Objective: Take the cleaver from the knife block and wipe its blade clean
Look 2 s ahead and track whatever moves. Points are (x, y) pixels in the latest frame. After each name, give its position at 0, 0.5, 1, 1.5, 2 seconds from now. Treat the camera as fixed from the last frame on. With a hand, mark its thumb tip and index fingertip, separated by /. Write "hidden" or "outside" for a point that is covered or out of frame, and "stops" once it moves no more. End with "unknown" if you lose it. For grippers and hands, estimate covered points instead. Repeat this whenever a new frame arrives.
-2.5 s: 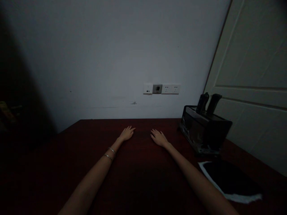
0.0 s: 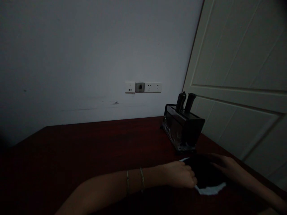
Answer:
black and white cloth: (204, 174) (191, 171) (116, 170) (69, 195) (63, 204)
left hand: (191, 182)/(189, 181) (174, 172)/(172, 172) (92, 173)/(93, 175) (33, 205)/(40, 206) outside/(66, 192)
right hand: (210, 164)/(202, 157) (198, 162)/(190, 153) (127, 170)/(127, 157) (87, 191)/(91, 165) outside/(68, 208)

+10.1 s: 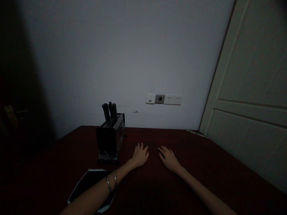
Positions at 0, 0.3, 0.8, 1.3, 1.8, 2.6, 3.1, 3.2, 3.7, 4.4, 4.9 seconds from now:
black-handled cleaver: (108, 120) (108, 120) (108, 120) (108, 120) (108, 120) (107, 120) (107, 120) (107, 120) (106, 116) (102, 106) (101, 99)

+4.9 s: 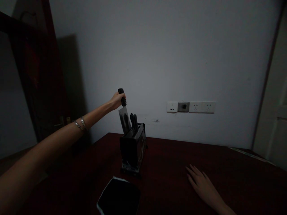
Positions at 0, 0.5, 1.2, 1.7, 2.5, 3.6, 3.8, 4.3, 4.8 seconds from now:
black-handled cleaver: (124, 112) (122, 103) (137, 109) (154, 115) (183, 146) (192, 151) (190, 156) (189, 151) (187, 149)
left hand: (126, 98)/(124, 95) (124, 87)/(122, 84) unknown
right hand: (188, 177)/(186, 168) (189, 177)/(186, 168) (189, 175)/(187, 168) (201, 158)/(198, 159) (194, 146)/(189, 153) unknown

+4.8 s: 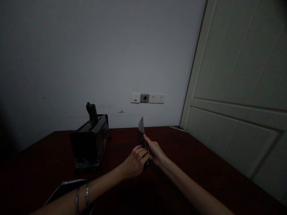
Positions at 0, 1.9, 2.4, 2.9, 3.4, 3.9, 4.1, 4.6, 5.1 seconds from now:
black and white cloth: (71, 191) (71, 191) (70, 201) (97, 174) (135, 119) (139, 126) (143, 134) (144, 139) (144, 144)
black-handled cleaver: (143, 133) (147, 140) (146, 141) (146, 142) (143, 151) (142, 154) (142, 153) (145, 151) (146, 150)
left hand: (143, 161)/(149, 157) outside/(87, 196) outside/(91, 192) (102, 162)/(105, 161) (136, 119)/(138, 119) (139, 120)/(141, 120) (140, 128)/(143, 127) (142, 144)/(149, 140) (143, 150)/(150, 146)
right hand: (144, 135)/(145, 146) (151, 140)/(148, 145) unknown

